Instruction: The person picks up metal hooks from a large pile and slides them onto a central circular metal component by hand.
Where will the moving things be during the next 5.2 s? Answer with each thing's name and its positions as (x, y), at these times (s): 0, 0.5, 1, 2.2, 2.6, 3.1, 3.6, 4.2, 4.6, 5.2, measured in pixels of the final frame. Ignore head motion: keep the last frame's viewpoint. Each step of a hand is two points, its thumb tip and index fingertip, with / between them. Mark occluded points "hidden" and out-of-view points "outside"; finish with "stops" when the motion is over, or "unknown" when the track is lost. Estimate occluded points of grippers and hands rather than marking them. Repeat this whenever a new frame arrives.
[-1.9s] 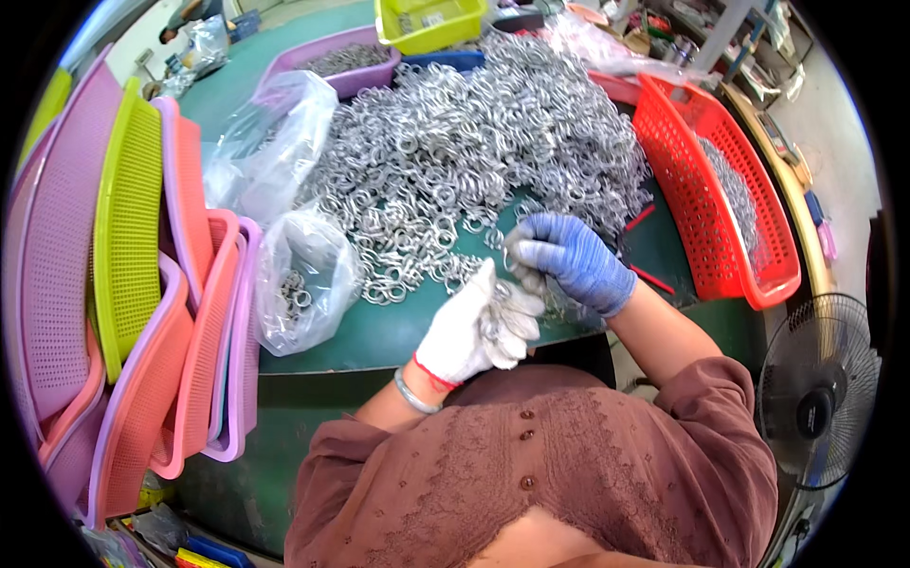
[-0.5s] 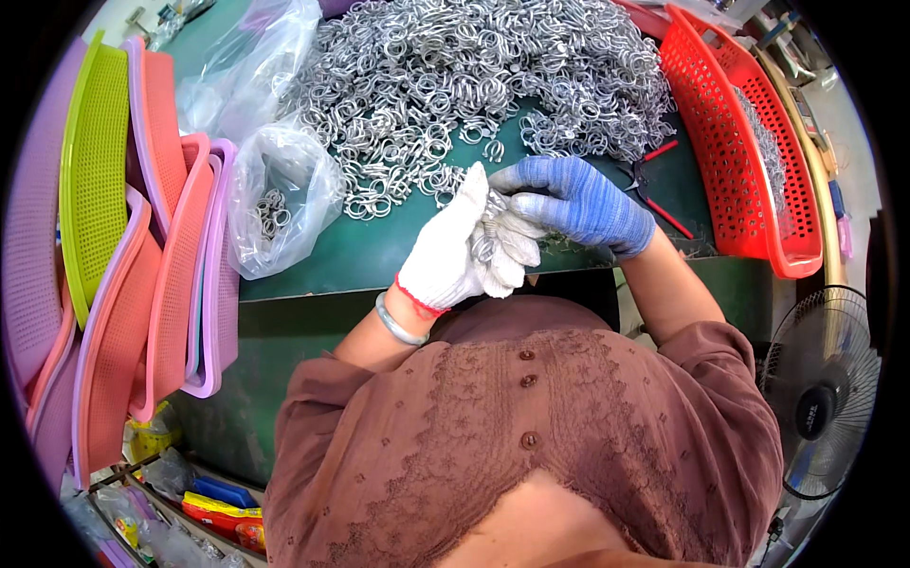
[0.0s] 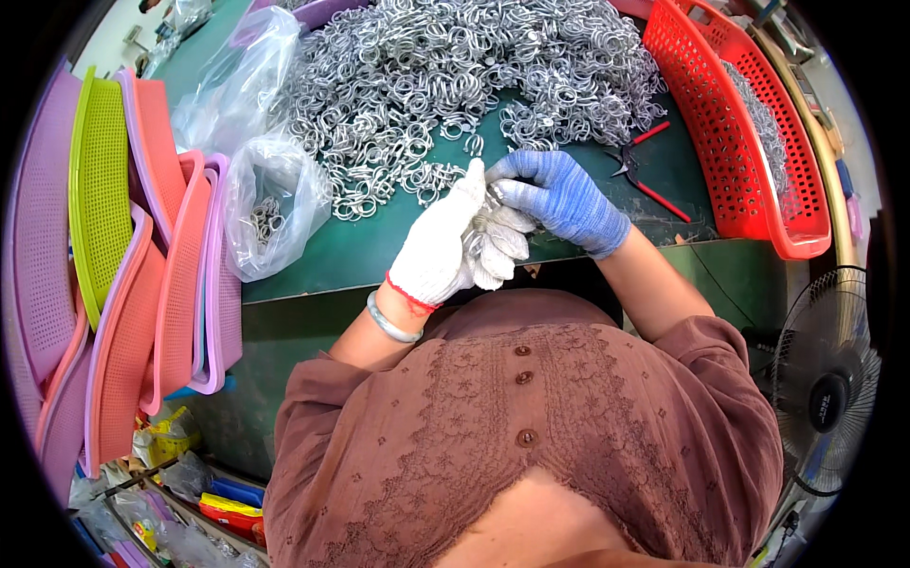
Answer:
small bunch of silver metal ring hooks: (476, 231) (476, 233) (473, 214) (476, 205) (489, 207) hidden hidden hidden hidden hidden
silver multi-ring metal piece: hidden hidden (557, 151) (563, 163) (563, 163) (563, 163) (563, 163) (572, 173) (580, 169) (652, 147)
left hand: (469, 162)/(509, 199) (464, 156)/(513, 193) (426, 147)/(511, 176) (436, 151)/(520, 139) (436, 146)/(532, 148) (440, 159)/(514, 167) (442, 161)/(511, 166) (468, 167)/(522, 172) stops
right hand: (497, 193)/(484, 185) (498, 189)/(483, 188) (566, 146)/(543, 135) (487, 227)/(480, 203) (496, 226)/(488, 205) (797, 132)/(800, 114) (575, 187)/(586, 154) (580, 185)/(557, 160) (590, 185)/(562, 156) (647, 160)/(645, 127)

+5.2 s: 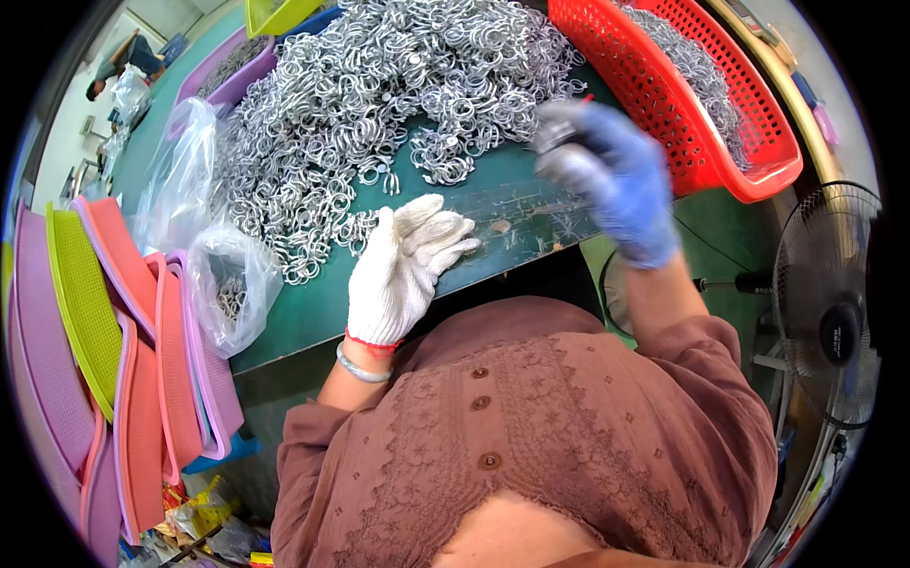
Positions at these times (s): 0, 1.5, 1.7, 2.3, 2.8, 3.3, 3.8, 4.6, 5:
tangled cluster of silver metal ring hooks: (442, 159) (458, 194) (469, 182) (473, 183) (459, 192) (469, 199) (460, 203) stops
left hand: (376, 212)/(434, 200) (466, 220)/(438, 188) (451, 215)/(443, 209) (496, 210)/(465, 197) (453, 216)/(454, 186) (447, 221)/(451, 180) (448, 225)/(442, 198) (467, 230)/(469, 203) (494, 228)/(491, 203)
right hand: (549, 152)/(540, 115) (472, 173)/(459, 175) (482, 166)/(470, 168) (487, 161)/(470, 166) (479, 194)/(467, 187) (481, 177)/(470, 185) (475, 196)/(472, 197) (480, 192)/(468, 189) (479, 191)/(464, 188)

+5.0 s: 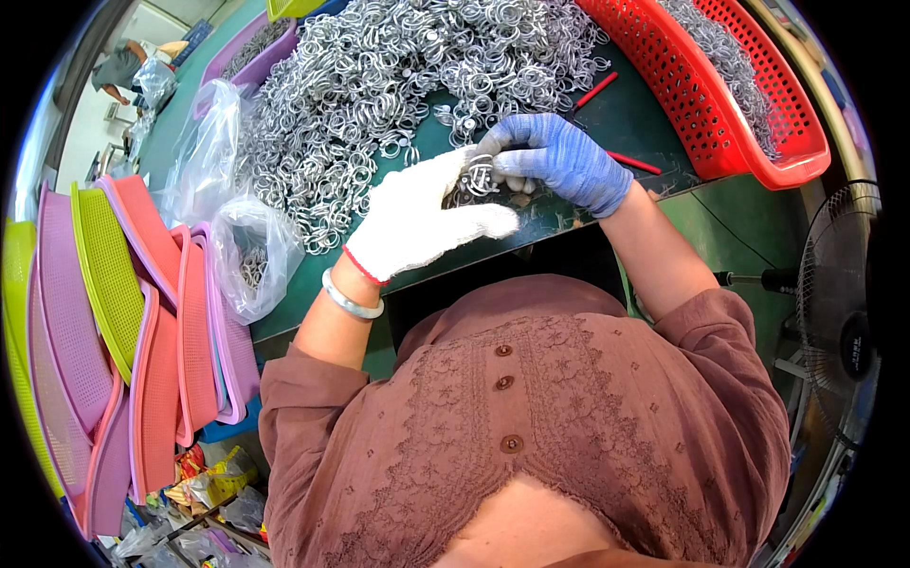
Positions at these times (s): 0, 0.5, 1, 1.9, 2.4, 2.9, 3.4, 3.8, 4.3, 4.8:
tangled cluster of silver metal ring hooks: (478, 176) (475, 176) (477, 185) (477, 191) (474, 182) (464, 197) (467, 196) (463, 191) (462, 200) (463, 200)
left hand: (509, 200)/(509, 176) (477, 196)/(488, 184) (478, 201)/(490, 178) (449, 189)/(469, 150) (489, 207)/(458, 188) (490, 216)/(478, 185) (450, 162)/(473, 177) (435, 158)/(458, 151) (445, 153)/(484, 161) (458, 160)/(488, 186)
right hand: (497, 165)/(483, 162) (489, 170)/(480, 161) (491, 173)/(487, 162) (495, 199)/(493, 191) (487, 187)/(497, 172) (481, 193)/(494, 178) (484, 191)/(483, 149) (473, 193)/(492, 158) (490, 175)/(485, 159) (497, 167)/(477, 147)

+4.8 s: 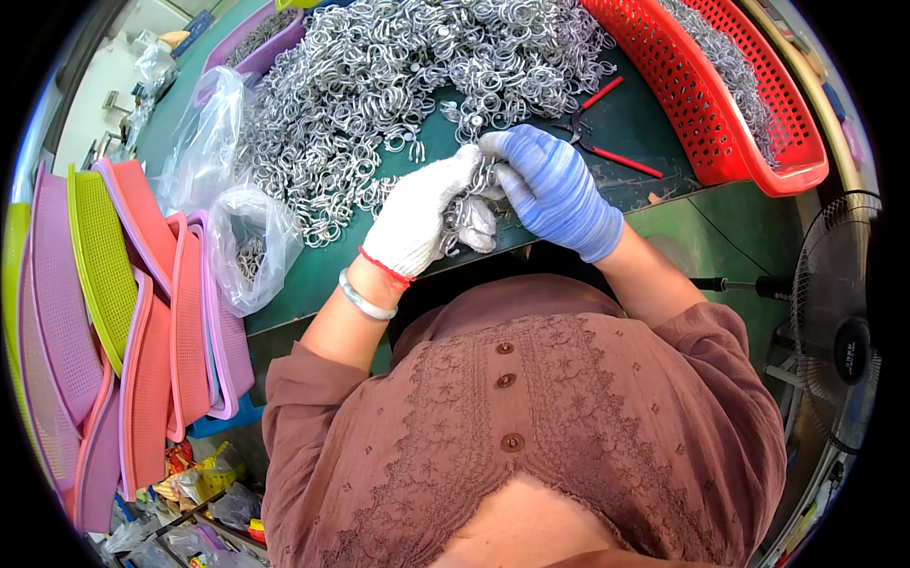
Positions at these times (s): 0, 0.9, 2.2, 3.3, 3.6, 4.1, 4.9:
tangled cluster of silver metal ring hooks: (468, 196) (476, 176) (478, 167) (485, 180) (482, 182) (476, 139) (472, 144)
left hand: (464, 156)/(493, 183) (459, 141)/(493, 175) (461, 138)/(485, 166) (467, 129)/(501, 141) (467, 140)/(486, 144) (478, 145)/(496, 163) (484, 177)/(485, 148)
right hand: (503, 164)/(485, 143) (499, 164)/(495, 135) (492, 160)/(491, 144) (504, 151)/(488, 134) (502, 152)/(491, 137) (497, 128)/(488, 120) (494, 133)/(481, 118)

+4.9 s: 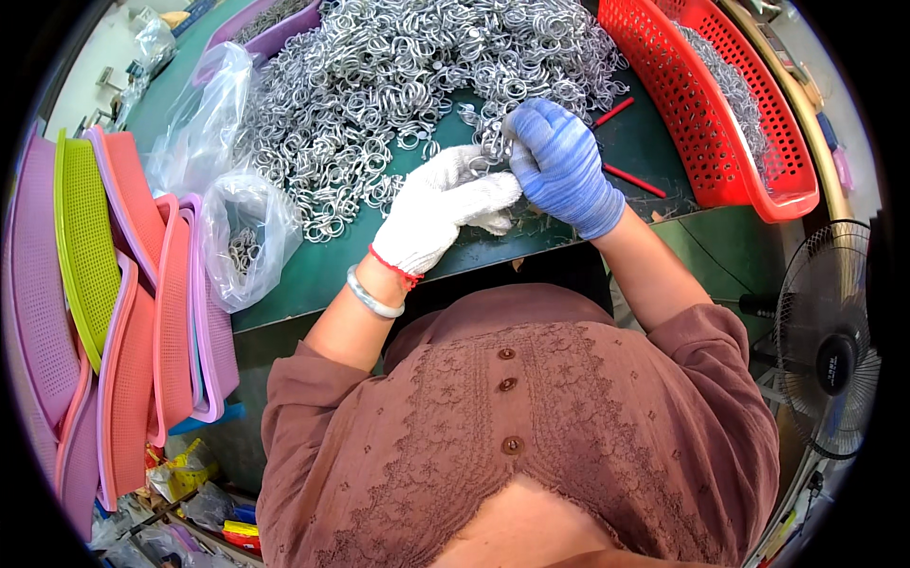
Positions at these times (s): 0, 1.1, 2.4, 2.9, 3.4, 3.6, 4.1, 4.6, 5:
tangled cluster of silver metal ring hooks: (493, 149) (491, 165) (498, 160) (486, 178) (490, 172) (490, 171) (494, 190) (484, 185) (466, 183)
left hand: (506, 183)/(503, 155) (499, 188)/(484, 180) (470, 171)/(482, 161) (479, 201)/(471, 179) (488, 199)/(456, 194) (488, 199)/(454, 193) (490, 218)/(481, 194) (468, 215)/(473, 189) (482, 208)/(460, 189)
right hand: (516, 141)/(506, 124) (520, 160)/(514, 151) (503, 178)/(493, 146) (507, 164)/(483, 156) (499, 186)/(498, 165) (494, 166)/(491, 171) (486, 164)/(477, 163) (500, 193)/(484, 185) (480, 176)/(476, 170)

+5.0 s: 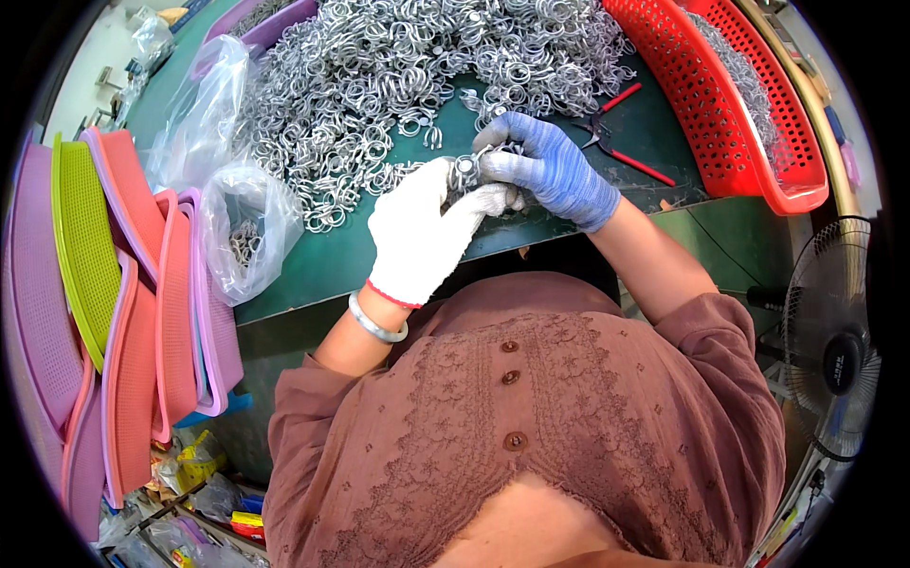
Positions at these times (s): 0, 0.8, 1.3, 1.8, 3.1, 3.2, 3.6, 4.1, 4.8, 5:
tangled cluster of silver metal ring hooks: (469, 169) (479, 168) (486, 176) (487, 184) (483, 180) (481, 180) (475, 194) (463, 170) (445, 148) (445, 144)
left hand: (486, 194)/(463, 175) (495, 188)/(494, 174) (501, 198)/(498, 196) (492, 206)/(495, 191) (462, 206)/(466, 163) (458, 207)/(465, 165) (451, 210)/(459, 168) (439, 194)/(446, 155) (467, 179)/(442, 162) (472, 180)/(444, 170)
right hand: (483, 162)/(479, 156) (493, 168)/(480, 151) (500, 168)/(485, 168) (497, 168)/(491, 179) (486, 173)/(484, 168) (484, 174)/(483, 169) (474, 180)/(479, 177) (456, 163)/(461, 146) (444, 145)/(442, 127) (453, 151)/(448, 130)

